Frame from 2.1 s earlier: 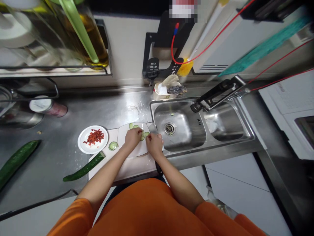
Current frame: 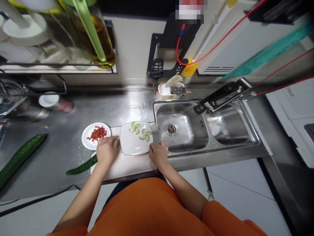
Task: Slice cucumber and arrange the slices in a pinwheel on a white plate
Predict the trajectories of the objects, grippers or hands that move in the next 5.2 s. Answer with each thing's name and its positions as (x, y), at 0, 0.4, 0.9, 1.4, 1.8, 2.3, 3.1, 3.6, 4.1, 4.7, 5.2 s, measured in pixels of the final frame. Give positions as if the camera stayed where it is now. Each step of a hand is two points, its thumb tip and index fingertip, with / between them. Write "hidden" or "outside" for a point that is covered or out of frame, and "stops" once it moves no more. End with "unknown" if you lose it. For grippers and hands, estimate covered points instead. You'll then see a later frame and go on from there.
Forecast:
half-moon cucumber slice: hidden (115, 142) (119, 142) (131, 143) (134, 141) stops
left hand: (116, 140)/(116, 138) (114, 144)/(113, 143) (116, 145)/(116, 146) (129, 139)/(129, 143) (134, 141)/(132, 139) (133, 144)/(134, 143) (134, 143)/(135, 144) (134, 146)/(136, 144) (134, 146)/(136, 144) (111, 144)/(110, 143) (114, 144)/(113, 142)
right hand: (151, 146)/(151, 149) (145, 150)/(145, 152) (137, 149)/(136, 147) (134, 142)/(133, 143) (139, 145)/(137, 145) (141, 148)/(140, 146) (138, 152)/(137, 151) (139, 153)/(137, 151) (140, 153)/(137, 151) (143, 151)/(141, 150) (142, 153)/(140, 152)

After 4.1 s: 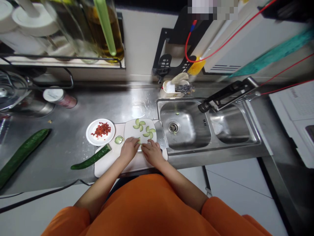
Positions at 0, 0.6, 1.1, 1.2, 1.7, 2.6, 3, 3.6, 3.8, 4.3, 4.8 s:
half-moon cucumber slice: hidden (119, 139) (119, 139) (119, 139) (120, 139) (137, 139) (138, 141) (140, 145) stops
left hand: (138, 144)/(139, 141) (115, 141)/(114, 140) (118, 140)/(117, 139) (119, 141)/(117, 138) (118, 141)/(118, 139) (135, 136)/(136, 138) (136, 144)/(135, 142) (136, 147)/(138, 145) stops
right hand: (143, 150)/(141, 148) (147, 148)/(144, 147) (146, 150)/(144, 149) (146, 150)/(144, 149) (144, 148)/(142, 148) (139, 137)/(138, 137) (143, 138)/(142, 139) stops

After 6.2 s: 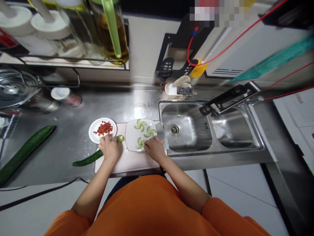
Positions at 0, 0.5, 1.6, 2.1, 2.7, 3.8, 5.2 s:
half-moon cucumber slice: (120, 138) (121, 138) (130, 134) (130, 136) stops
half-moon cucumber slice: hidden hidden hidden hidden hidden (121, 138) (131, 137)
left hand: (118, 140)/(117, 139) (118, 142)/(118, 141) (129, 134)/(128, 132) (126, 137)/(127, 136) (127, 138)/(128, 135) (119, 141)/(119, 135) (130, 137)/(128, 138)
right hand: (146, 144)/(145, 147) (143, 144)/(142, 146) (136, 131)/(134, 132) (136, 131)/(135, 134) (138, 133)/(138, 134) (138, 140)/(137, 135) (134, 137)/(132, 137)

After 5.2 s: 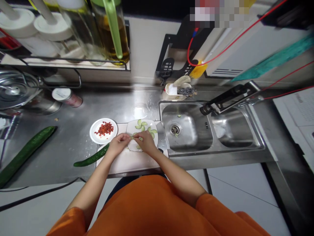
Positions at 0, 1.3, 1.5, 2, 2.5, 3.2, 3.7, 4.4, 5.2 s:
left hand: (131, 137)/(129, 138) (131, 132)/(132, 131) (131, 132)/(132, 132) (131, 131)/(132, 132) (130, 132)/(132, 131) (121, 133)/(122, 133) (102, 138)/(102, 137) (103, 136)/(103, 136) (132, 137)/(132, 137)
right hand: (134, 137)/(133, 137) (138, 136)/(137, 139) (138, 136)/(137, 139) (137, 135)/(137, 136) (136, 137)/(136, 138) (141, 141)/(140, 143) (149, 145)/(148, 147) (148, 145)/(147, 147) (143, 142)/(142, 144)

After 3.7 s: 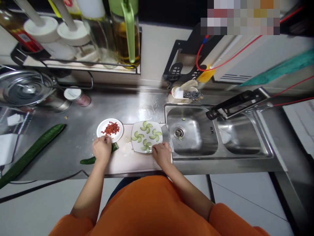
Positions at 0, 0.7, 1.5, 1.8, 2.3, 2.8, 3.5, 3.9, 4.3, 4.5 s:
pinch of red goji berries: hidden hidden hidden hidden hidden hidden (112, 133) (114, 134) (139, 134) (144, 134)
left hand: (108, 138)/(108, 137) (109, 136)/(108, 135) (137, 138)/(137, 139) (137, 138)/(137, 139) (137, 138)/(137, 138) (136, 138)/(137, 138) (114, 135)/(113, 135) (115, 134)/(115, 136) (135, 135)/(136, 134) (141, 135)/(142, 135)
right hand: (154, 147)/(153, 149) (152, 147)/(151, 149) (148, 144)/(147, 145) (142, 141)/(140, 139) (141, 140)/(138, 138) (142, 140)/(139, 137) (146, 143)/(143, 142) (146, 143)/(143, 142) (144, 136)/(141, 133) (146, 135)/(144, 133)

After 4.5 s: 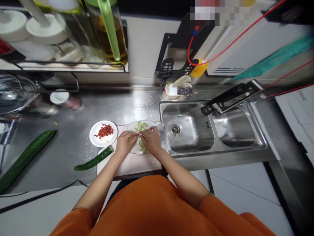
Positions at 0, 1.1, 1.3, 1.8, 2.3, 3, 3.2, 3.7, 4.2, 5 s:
pinch of red goji berries: (139, 134) (139, 129) (140, 129) (142, 127) (142, 127) (137, 128) (137, 132) (139, 134) (142, 136) (144, 136)
left hand: (136, 136)/(137, 135) (137, 130)/(136, 130) (139, 129)/(139, 127) (140, 127)/(141, 130) (140, 127)/(140, 130) (137, 129)/(137, 127) (137, 132)/(137, 129) (138, 133)/(138, 132) (142, 135)/(142, 134) (144, 138)/(144, 136)
right hand: (141, 135)/(139, 133) (145, 127)/(144, 129) (144, 126)/(144, 127) (144, 126)/(144, 128) (144, 127)/(142, 128) (145, 129)/(143, 128) (144, 132)/(142, 131) (141, 133)/(140, 133) (144, 135)/(143, 136) (154, 135)/(153, 136)

